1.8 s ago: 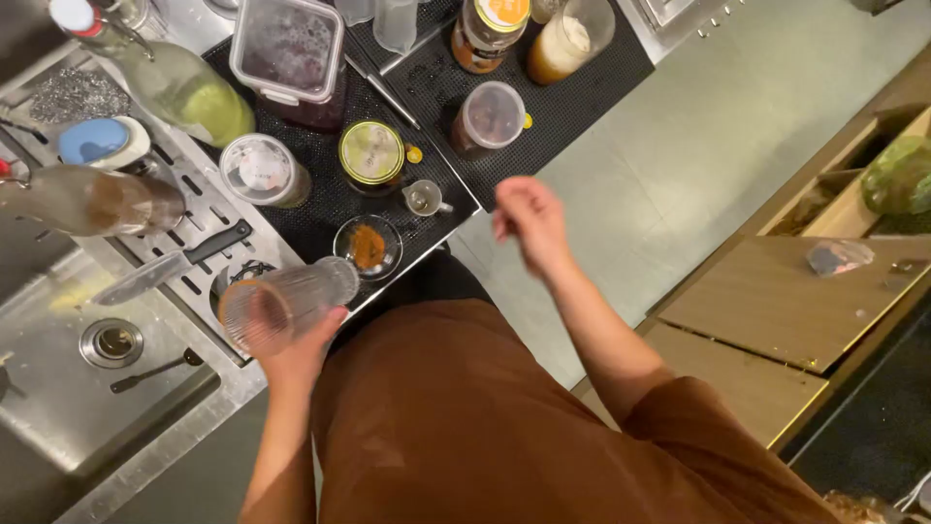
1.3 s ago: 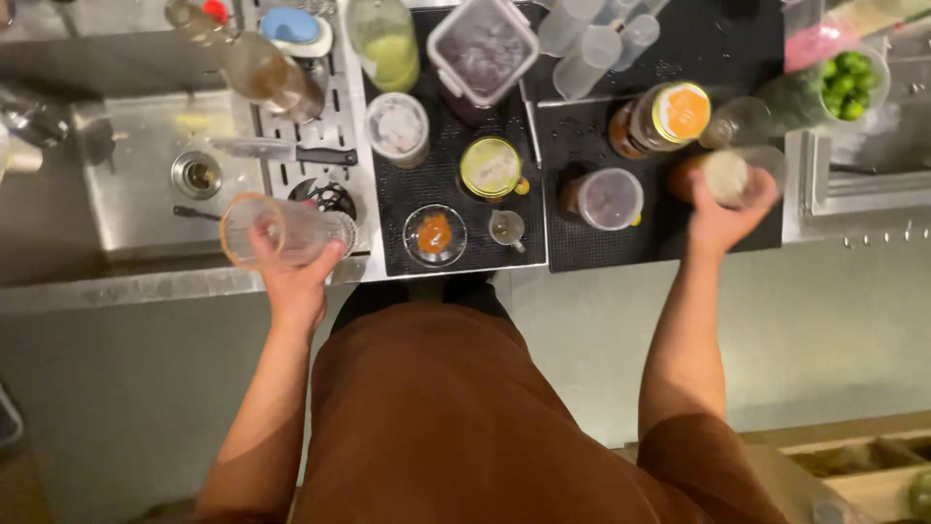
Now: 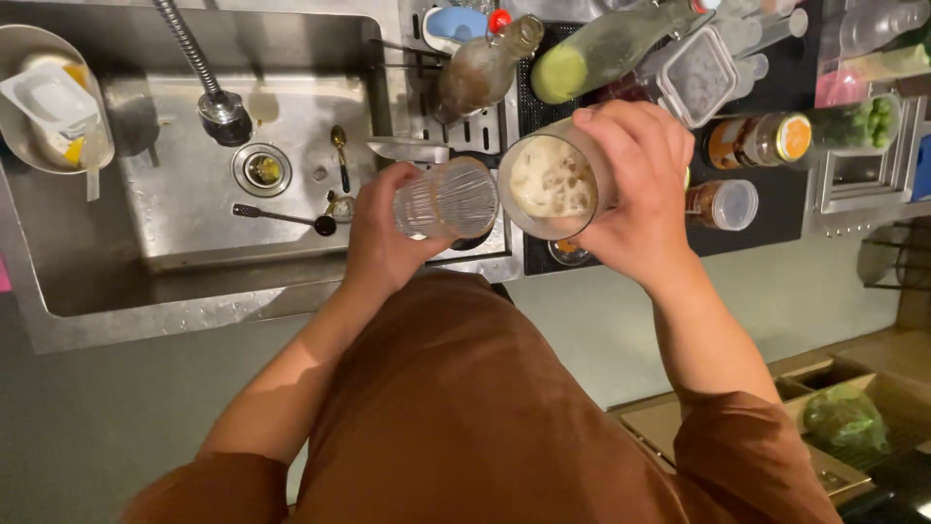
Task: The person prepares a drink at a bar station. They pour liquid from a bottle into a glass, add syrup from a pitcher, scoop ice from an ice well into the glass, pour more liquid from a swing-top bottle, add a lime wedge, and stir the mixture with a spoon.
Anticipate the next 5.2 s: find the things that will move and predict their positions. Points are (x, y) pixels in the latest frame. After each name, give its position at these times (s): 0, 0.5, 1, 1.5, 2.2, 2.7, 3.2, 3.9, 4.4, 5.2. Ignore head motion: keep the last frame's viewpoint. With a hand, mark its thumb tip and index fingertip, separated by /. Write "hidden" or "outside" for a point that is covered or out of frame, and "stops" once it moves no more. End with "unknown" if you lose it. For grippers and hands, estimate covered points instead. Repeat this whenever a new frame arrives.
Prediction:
ribbed drinking glass: (445, 202) (446, 196) (447, 196) (450, 198) (454, 202) (456, 204) (458, 206) (459, 206) (459, 205) (469, 211)
clear plastic shaker cup: (560, 178) (556, 159) (567, 155) (576, 152) (580, 156) (580, 156) (585, 155) (588, 153) (590, 151) (601, 156)
left hand: (450, 234)/(413, 170) (456, 235)/(415, 169) (457, 234)/(416, 167) (460, 231)/(421, 167) (464, 237)/(427, 170) (465, 241)/(429, 172) (466, 243)/(431, 174) (468, 242)/(431, 176) (469, 241)/(431, 175) (478, 248)/(444, 179)
right hand: (535, 207)/(583, 119) (552, 189)/(561, 111) (577, 187)/(559, 110) (579, 185)/(562, 125) (573, 185)/(557, 132) (578, 188)/(558, 138) (577, 187)/(562, 140) (574, 177)/(566, 138) (572, 175)/(565, 143) (585, 178)/(578, 157)

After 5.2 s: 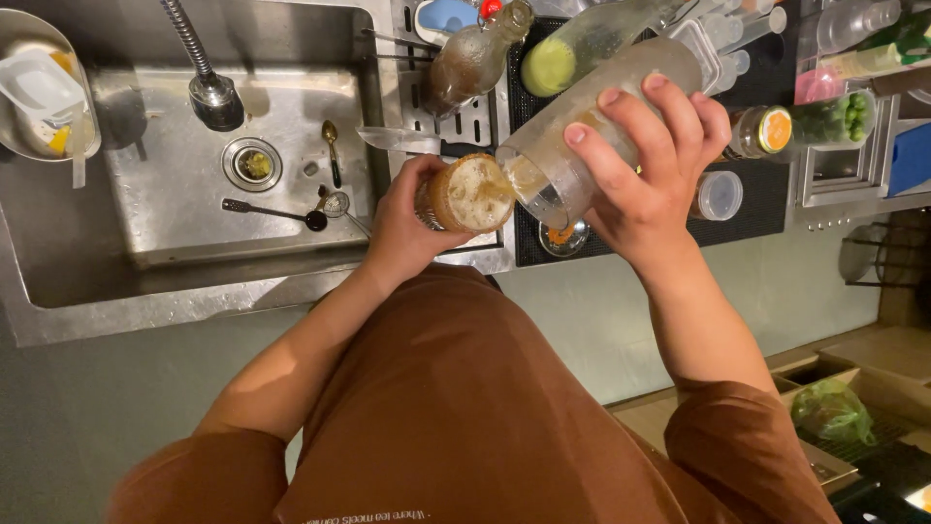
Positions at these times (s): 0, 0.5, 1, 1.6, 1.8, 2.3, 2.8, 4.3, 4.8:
ribbed drinking glass: (465, 195) (493, 209) (529, 210) (541, 193) (549, 192) (548, 192) (559, 193) (556, 191) (554, 206)
clear plastic shaker cup: (596, 131) (613, 192) (834, 304) (775, 200) stops
small yellow citrus half: hidden hidden hidden (710, 211) (707, 217) (697, 231) (686, 249) (555, 202) (551, 219)
left hand: (474, 232)/(441, 163) (495, 245)/(476, 177) (544, 238)/(530, 184) (565, 211)/(533, 167) (574, 206)/(539, 169) (575, 199)/(537, 171) (571, 215)/(552, 168) (579, 211)/(553, 165) (580, 218)/(554, 180)
right hand: (581, 155)/(575, 130) (576, 201)/(659, 136) (785, 308)/(862, 304) (744, 200)/(793, 200) (708, 226)/(738, 229) (691, 209)/(705, 197) (674, 251)/(698, 230) (660, 250)/(676, 230) (712, 230)/(739, 214)

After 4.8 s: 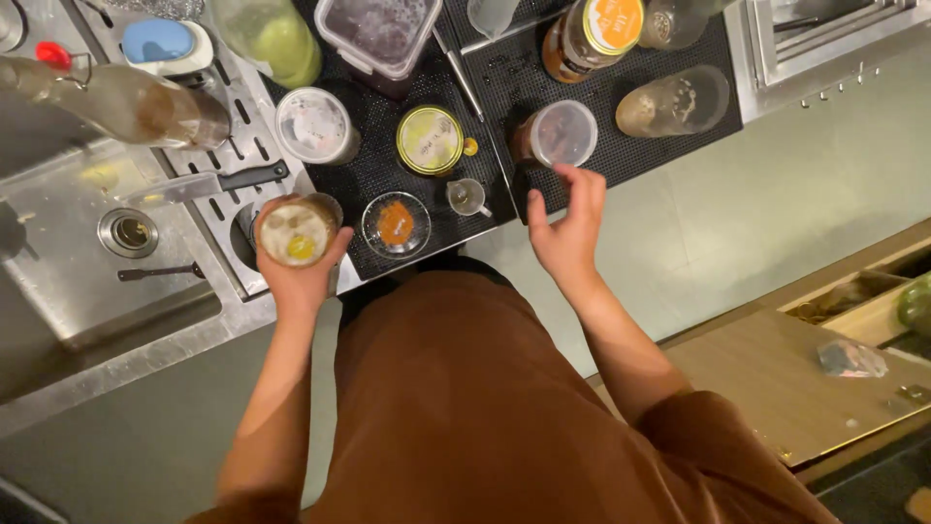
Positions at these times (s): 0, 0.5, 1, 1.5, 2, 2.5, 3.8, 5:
ribbed drinking glass: (300, 231) (370, 268) (545, 292) outside outside outside hidden outside
small yellow citrus half: (300, 247) (371, 293) (609, 459) outside outside outside hidden outside
small plastic jar with translucent lid: (556, 135) (558, 166) (659, 491) outside outside stops
glass jar with orange lid: (592, 36) (592, 36) hidden hidden hidden hidden (598, 66) (785, 507)
left hand: (348, 231)/(290, 201) (415, 275)/(359, 228) (541, 311)/(566, 269) outside outside outside (644, 108)/(625, 31) outside
right hand: (532, 194)/(553, 167) (550, 195)/(604, 139) (652, 489)/(706, 515) outside outside outside (675, 437)/(682, 422) outside

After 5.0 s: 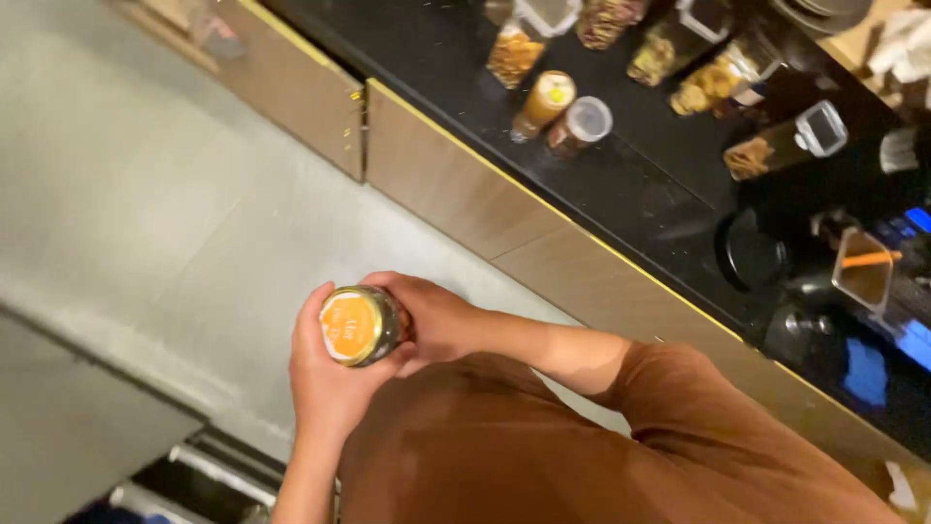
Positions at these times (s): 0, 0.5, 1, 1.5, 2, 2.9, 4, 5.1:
glass jar with orange lid: (364, 325) (621, 185) (633, 152) hidden hidden hidden hidden (555, 172)
small clear measuring cup: hidden hidden hidden outside outside outside outside (88, 495)
pitcher with white lid: hidden hidden hidden hidden hidden hidden outside (217, 387)
right hand: (391, 367)/(360, 290) (595, 190)/(635, 172) (603, 154)/(648, 150) (400, 269)/(396, 257) outside outside outside (299, 328)/(323, 348)

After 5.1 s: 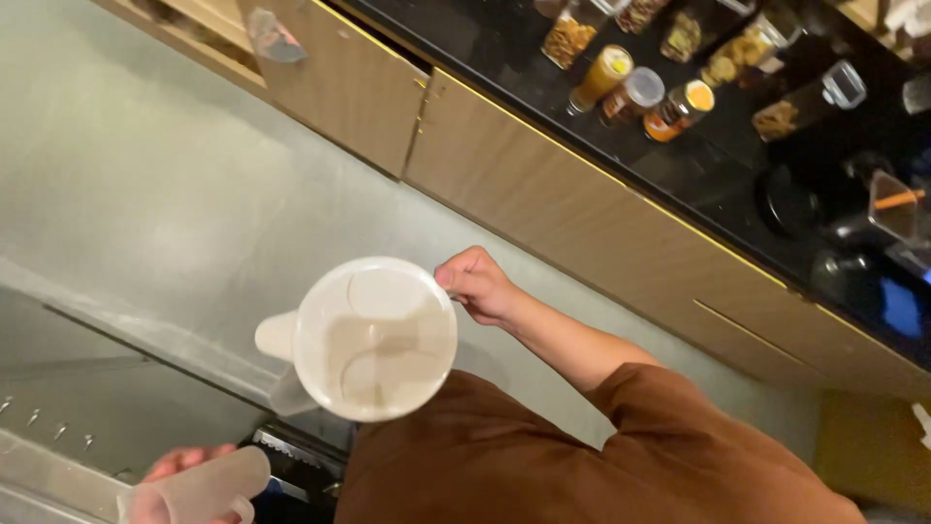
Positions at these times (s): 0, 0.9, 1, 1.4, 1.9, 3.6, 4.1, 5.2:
small clear measuring cup: (201, 491) outside outside outside outside outside outside outside
pitcher with white lid: (371, 342) outside outside outside outside hidden outside outside
left hand: (173, 453)/(193, 453) outside outside outside outside outside outside outside
right hand: (441, 281)/(456, 302) (164, 284)/(184, 304) outside/(36, 347) outside outside unknown

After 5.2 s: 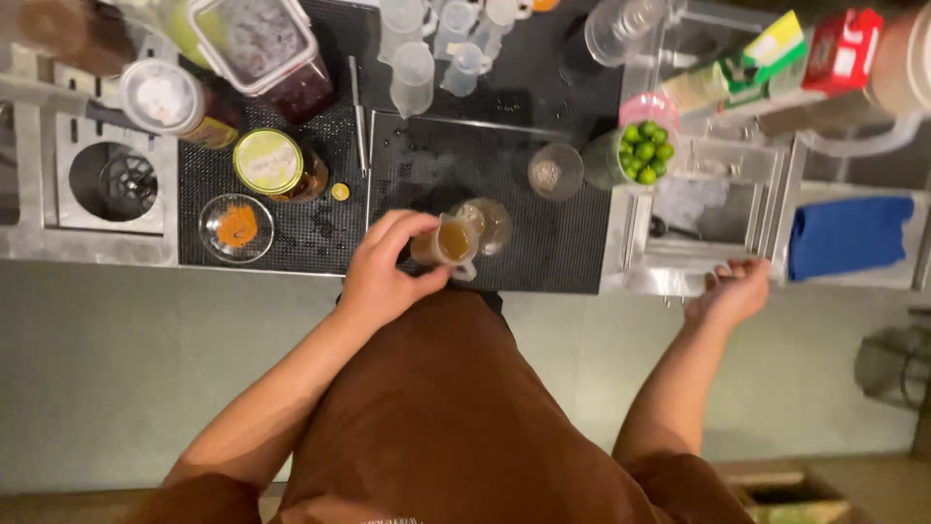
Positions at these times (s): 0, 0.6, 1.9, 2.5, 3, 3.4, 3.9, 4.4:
small clear measuring cup: (445, 242) (472, 226) (472, 219) (472, 219) (472, 219) (472, 219) (456, 226) (444, 239)
swing-top bottle of brown liquid with red stopper: (65, 36) (65, 36) outside outside (382, 284) (598, 380) (619, 355) (641, 299)
left hand: (445, 270)/(436, 227) (459, 249)/(466, 209) (104, 25)/outside (9, 87)/outside (379, 359)/(338, 189) (474, 245)/(465, 152) (456, 233)/(469, 190) (428, 263)/(436, 221)
right hand: (764, 265)/(746, 266) (554, 328)/(555, 327) (455, 346)/(461, 349) (326, 313)/(339, 297) (325, 331)/(391, 259) (503, 356)/(582, 323) (535, 342)/(608, 309) (643, 314)/(720, 302)

